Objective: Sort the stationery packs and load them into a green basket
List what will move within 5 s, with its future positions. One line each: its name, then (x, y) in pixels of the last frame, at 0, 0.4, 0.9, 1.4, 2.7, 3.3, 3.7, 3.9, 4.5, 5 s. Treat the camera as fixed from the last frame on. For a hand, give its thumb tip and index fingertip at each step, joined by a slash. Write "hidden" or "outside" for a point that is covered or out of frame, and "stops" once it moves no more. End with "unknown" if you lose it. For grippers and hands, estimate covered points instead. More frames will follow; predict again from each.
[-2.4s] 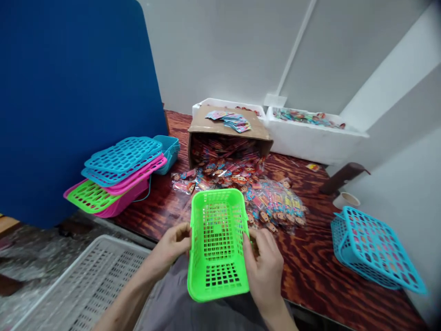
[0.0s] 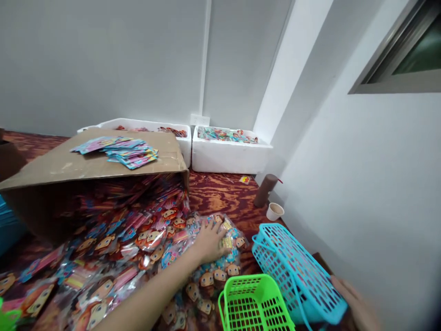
blue lidded basket: hidden (238, 207) (228, 188) stops
brown thermos bottle: (264, 193) (264, 193) (262, 196) (261, 191) (274, 235) (254, 218) (252, 209) (252, 209) (251, 206) (252, 204)
brown thermos cap: (271, 180) (271, 180) (273, 177) (275, 174) (303, 229) (315, 238) (299, 271) (303, 272) stops
left hand: (232, 253)/(228, 231) (225, 264)/(223, 240) (225, 249)/(222, 232) (263, 215)/(254, 193) (278, 250)/(281, 226) (267, 226)/(267, 211) (268, 217)/(268, 207) (268, 216)/(265, 208) (266, 214)/(261, 205) (267, 212)/(263, 204)

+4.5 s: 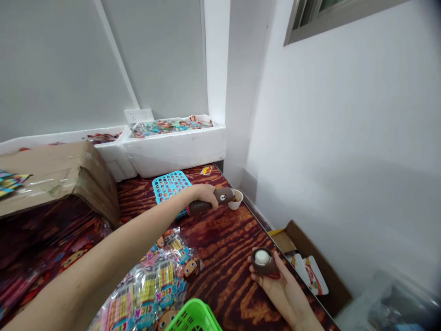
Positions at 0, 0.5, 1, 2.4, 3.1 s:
brown thermos bottle: (212, 200) (213, 197) (218, 193) (223, 191) (225, 216)
brown thermos cap: (265, 262) (264, 261) (264, 261) (263, 260) (262, 211)
left hand: (216, 210)/(215, 199) (217, 207)/(217, 197) (217, 205)/(217, 193) (216, 206)/(222, 193) (233, 232)/(231, 207)
right hand: (274, 252)/(257, 253) (274, 251)/(256, 252) (272, 250)/(255, 251) (272, 250)/(255, 251) (262, 213)/(259, 202)

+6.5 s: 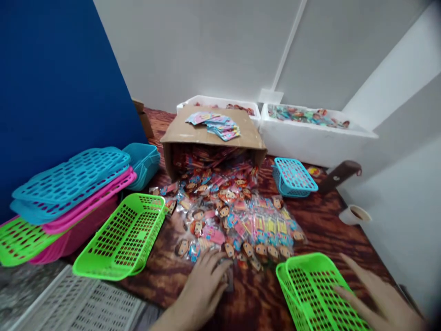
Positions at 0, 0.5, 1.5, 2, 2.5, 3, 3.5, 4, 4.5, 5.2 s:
green plastic basket: (322, 296) (338, 300) (378, 308) stops
bunch of cartoon stationery packs: (272, 232) (272, 232) (253, 276) (252, 288) (243, 299) (237, 321) (237, 307) (233, 298) (223, 310) (222, 313)
left hand: (219, 281)/(233, 265) (211, 304)/(224, 292) (217, 269)/(226, 249) (227, 306)/(229, 282) (218, 300)/(221, 281) (211, 299)/(218, 289) (204, 312)/(215, 315) (212, 321)/(212, 320) (201, 304)/(215, 289) (201, 307)/(215, 279)

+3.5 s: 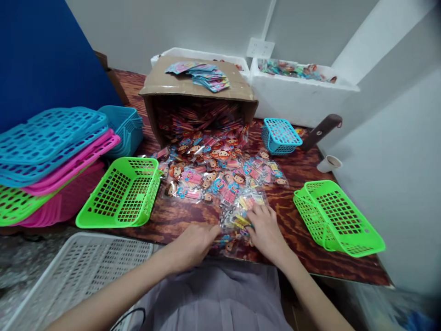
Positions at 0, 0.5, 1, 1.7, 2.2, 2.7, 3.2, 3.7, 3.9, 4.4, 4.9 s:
bunch of cartoon stationery packs: (233, 237) (230, 232) (223, 241) (222, 242) (223, 241) (222, 240) (223, 236) (224, 232) (223, 234) stops
left hand: (207, 241)/(216, 242) (214, 246)/(214, 245) (204, 236)/(214, 224) (204, 239)/(214, 216) (207, 239)/(215, 216) (207, 239)/(214, 215) (207, 237)/(208, 212) (210, 236)/(208, 211) (210, 238)/(210, 213) stops
right hand: (251, 227)/(246, 223) (242, 231)/(228, 214) (234, 238)/(223, 220) (242, 254)/(230, 232) (241, 249)/(229, 233) (239, 250)/(229, 234) (240, 244)/(230, 233) stops

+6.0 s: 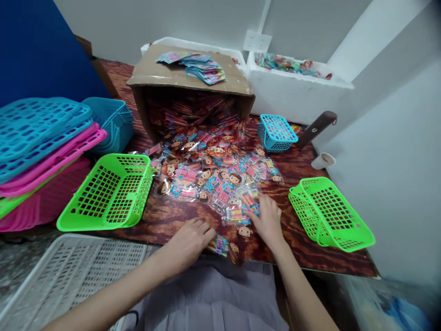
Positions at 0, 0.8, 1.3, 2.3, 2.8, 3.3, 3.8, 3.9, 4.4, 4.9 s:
cartoon stationery pack: (239, 214) (241, 218) (243, 230) (225, 237) (221, 232) (222, 236) hidden hidden hidden hidden
cartoon stationery pack: (253, 200) (272, 203) stops
left hand: (206, 241)/(211, 241) (203, 246)/(211, 245) (204, 247)/(212, 244) (201, 244)/(216, 233) (201, 243)/(208, 217) (201, 243)/(219, 221) (210, 246)/(220, 240) stops
right hand: (251, 207)/(255, 198) (250, 219)/(248, 215) (254, 233)/(250, 227) (230, 242)/(222, 218) (226, 242)/(224, 220) (224, 247)/(221, 229) (231, 187)/(224, 186) (243, 191)/(239, 192) (247, 216)/(255, 205) (245, 215)/(250, 214)

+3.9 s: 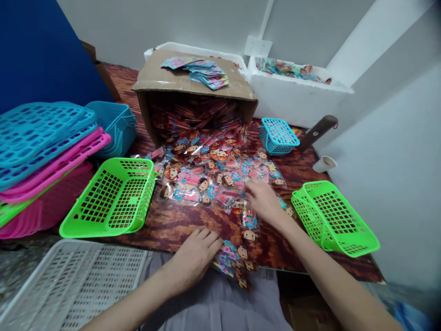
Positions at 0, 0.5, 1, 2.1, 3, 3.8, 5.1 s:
bunch of cartoon stationery packs: (229, 258) (231, 259) (230, 260) (218, 258) (193, 256) (194, 254) (194, 251)
pink cartoon stationery pack: hidden (219, 196) (219, 196) (216, 197) (234, 230) (234, 230) hidden
pink cartoon stationery pack: hidden (179, 197) (179, 197) (179, 197) (179, 197) (183, 200) (192, 224)
left hand: (213, 253)/(223, 245) (212, 252)/(223, 245) (212, 253)/(222, 247) (201, 255)/(212, 244) (172, 259)/(190, 239) (175, 256)/(187, 244) (172, 250)/(190, 235)
right hand: (247, 196)/(242, 197) (250, 221)/(258, 209) (249, 220)/(254, 219) (217, 198)/(218, 190) unknown

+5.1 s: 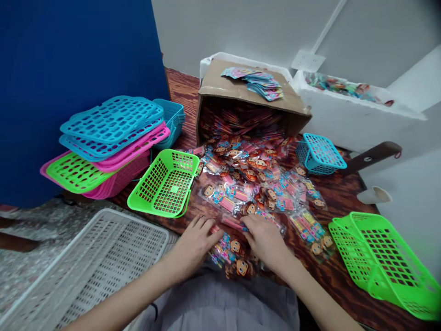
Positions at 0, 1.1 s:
right hand: (248, 229)/(241, 226) (242, 238)/(233, 226)

